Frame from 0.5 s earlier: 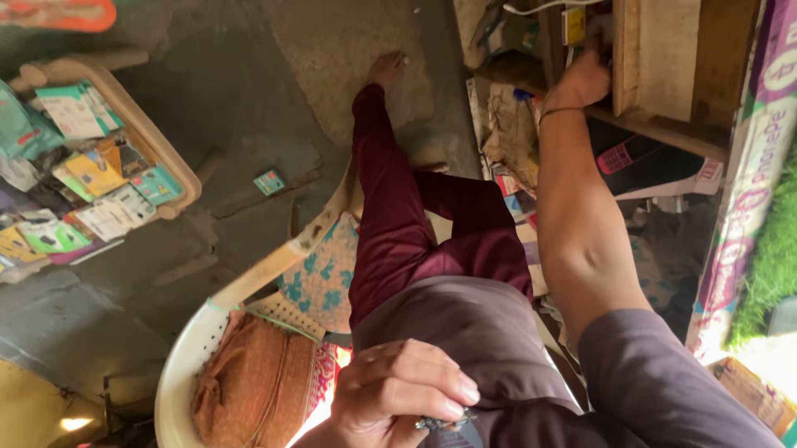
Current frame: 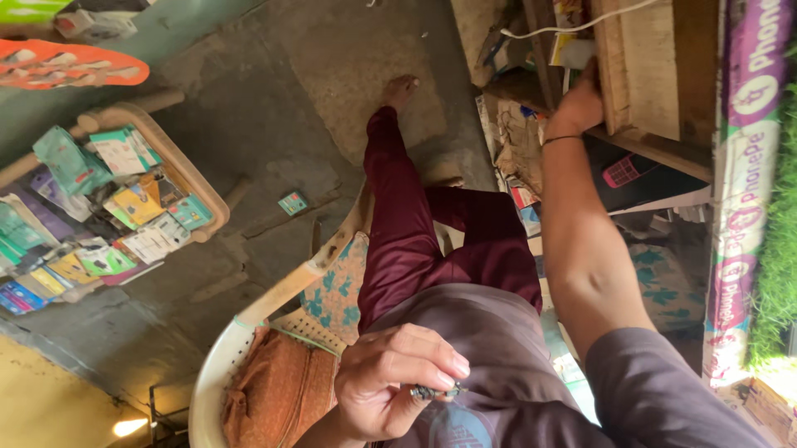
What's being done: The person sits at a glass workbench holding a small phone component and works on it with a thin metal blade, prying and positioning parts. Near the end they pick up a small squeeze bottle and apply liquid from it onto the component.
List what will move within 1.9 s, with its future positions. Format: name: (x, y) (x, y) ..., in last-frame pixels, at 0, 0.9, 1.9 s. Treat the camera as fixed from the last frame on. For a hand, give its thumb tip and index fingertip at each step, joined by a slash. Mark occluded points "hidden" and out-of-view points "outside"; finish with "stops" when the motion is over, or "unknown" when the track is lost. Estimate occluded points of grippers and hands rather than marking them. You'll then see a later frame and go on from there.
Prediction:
small white squeeze bottle: hidden (638, 355) outside
small dark phone component: (435, 392) (572, 430) outside
left hand: (439, 384)/(439, 376) (550, 414)/(586, 426) (774, 362)/outside
right hand: (609, 21)/(618, 40) (631, 406)/(750, 383) unknown

